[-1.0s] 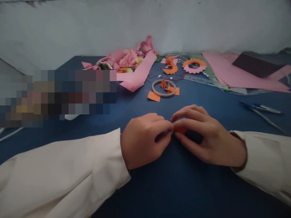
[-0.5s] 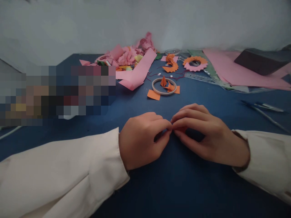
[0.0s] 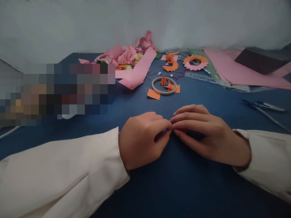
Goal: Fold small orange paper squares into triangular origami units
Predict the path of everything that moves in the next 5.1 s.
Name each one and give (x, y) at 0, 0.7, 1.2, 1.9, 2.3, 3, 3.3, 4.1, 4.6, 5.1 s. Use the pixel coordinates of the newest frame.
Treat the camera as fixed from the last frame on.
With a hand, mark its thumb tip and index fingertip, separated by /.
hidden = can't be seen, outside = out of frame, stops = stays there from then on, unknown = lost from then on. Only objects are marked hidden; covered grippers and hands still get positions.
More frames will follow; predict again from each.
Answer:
small orange folded paper: (179, 130) (180, 131) (182, 131) (183, 128) (186, 127) (175, 129) (173, 129) (175, 133) stops
left hand: (169, 131)/(171, 132) (171, 130)/(173, 131) (170, 133)/(172, 132) (171, 134)/(175, 133) (168, 131)/(175, 129) (169, 132)/(171, 129) (166, 130)/(167, 133) (166, 136)/(170, 137) (173, 137)/(172, 137) (175, 137)/(172, 137)
right hand: (178, 131)/(172, 132) (179, 134)/(170, 131) (181, 134)/(169, 127) (187, 133)/(172, 128) (195, 125)/(187, 120) (186, 127)/(176, 125) (182, 131)/(171, 126) (178, 129)/(174, 127) (177, 129)/(175, 128) (179, 129)/(177, 129)

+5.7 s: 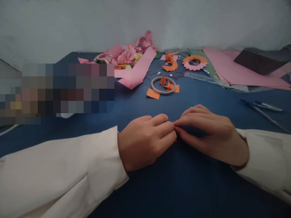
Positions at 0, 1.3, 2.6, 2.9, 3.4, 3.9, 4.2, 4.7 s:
small orange folded paper: (176, 133) (175, 133) (174, 132) (170, 132) (170, 136) (169, 138) (169, 139) (169, 122)
left hand: (173, 137)/(170, 137) (174, 137)/(170, 137) (170, 137)/(169, 136) (164, 125)/(170, 116) (167, 128)/(172, 131) (167, 129)/(171, 133) (166, 130)/(172, 135) (166, 127)/(160, 129)
right hand: (177, 128)/(175, 129) (178, 127)/(174, 128) (180, 125)/(174, 127) (181, 128)/(175, 128) (179, 131)/(175, 130) (179, 133)/(174, 132) (180, 130)/(176, 133) (183, 120)/(178, 121)

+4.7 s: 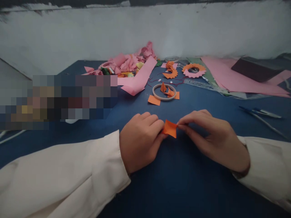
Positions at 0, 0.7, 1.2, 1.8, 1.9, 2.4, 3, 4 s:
small orange folded paper: (170, 128) (170, 131) (171, 135) (171, 134) (171, 134) (172, 135) (171, 143) (172, 142)
left hand: (168, 134)/(162, 135) (164, 133)/(165, 136) (167, 134)/(170, 134) (166, 134)/(170, 136) (166, 134)/(170, 136) (166, 134)/(169, 136) (164, 130)/(167, 131) (173, 148)/(167, 148)
right hand: (183, 126)/(179, 127) (181, 129)/(178, 131) (178, 133)/(174, 134) (177, 133)/(173, 132) (177, 134)/(174, 134) (178, 134)/(175, 134) (181, 141)/(179, 140) (180, 136)/(175, 139)

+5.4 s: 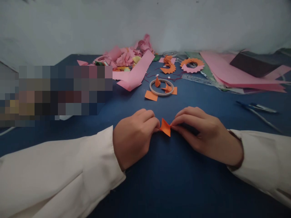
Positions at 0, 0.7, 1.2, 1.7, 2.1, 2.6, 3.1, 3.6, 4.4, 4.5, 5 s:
small orange folded paper: (165, 128) (165, 126) (166, 130) (170, 134) (170, 132) (168, 130) (168, 131) (165, 126) (164, 126) (165, 126) (166, 130)
left hand: (155, 125)/(157, 129) (148, 132)/(157, 129) (160, 127)/(159, 132) (165, 132)/(167, 133) (165, 131)/(166, 133) (160, 131)/(165, 133) (159, 133)/(163, 137) (158, 129)/(159, 133) (159, 128)/(160, 130) (160, 130)/(162, 132) (162, 134)/(161, 138)
right hand: (176, 126)/(174, 129) (176, 125)/(174, 129) (174, 128)/(172, 129) (174, 130)/(172, 132) (176, 130)/(174, 132) (176, 129)/(174, 132) (179, 134)/(169, 133) (174, 139)/(163, 131) (174, 138)/(166, 131) (174, 139)/(167, 132) (174, 135)/(169, 136)

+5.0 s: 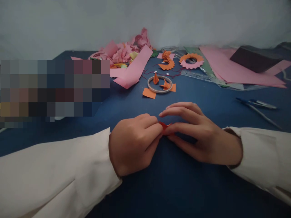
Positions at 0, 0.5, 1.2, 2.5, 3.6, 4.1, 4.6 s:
small orange folded paper: (164, 128) (169, 132) (168, 133) (167, 131) stops
left hand: (160, 133)/(160, 137) (160, 134)/(161, 136) (163, 132)/(166, 133) (161, 130)/(164, 133) (165, 146)/(169, 142) (163, 151)/(171, 142) (160, 147)/(169, 141)
right hand: (172, 133)/(167, 135) (181, 127)/(171, 127) (174, 129)/(171, 130) (174, 128)/(171, 133) (170, 131)/(167, 132) stops

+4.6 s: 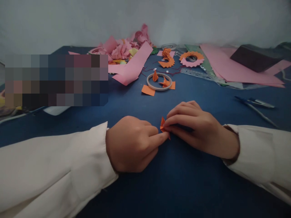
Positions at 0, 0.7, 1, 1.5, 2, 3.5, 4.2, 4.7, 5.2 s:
small orange folded paper: (164, 128) (164, 128) (165, 129) (167, 129) (170, 126) (165, 131) (164, 129) (164, 130) (172, 128)
left hand: (158, 143)/(166, 138) (157, 138)/(166, 136) (156, 140)/(162, 136) (166, 139)/(163, 133) (159, 127)/(161, 128) (157, 132)/(160, 131) (159, 146)/(163, 138) (156, 151)/(168, 143) (161, 128)/(167, 123)
right hand: (169, 127)/(166, 130) (168, 127)/(164, 129) (168, 128)/(165, 129) (170, 124)/(170, 124) (176, 126)/(174, 128) (170, 130)/(166, 130) (168, 130)/(166, 131) (168, 131)/(167, 134) (169, 128)/(169, 130)

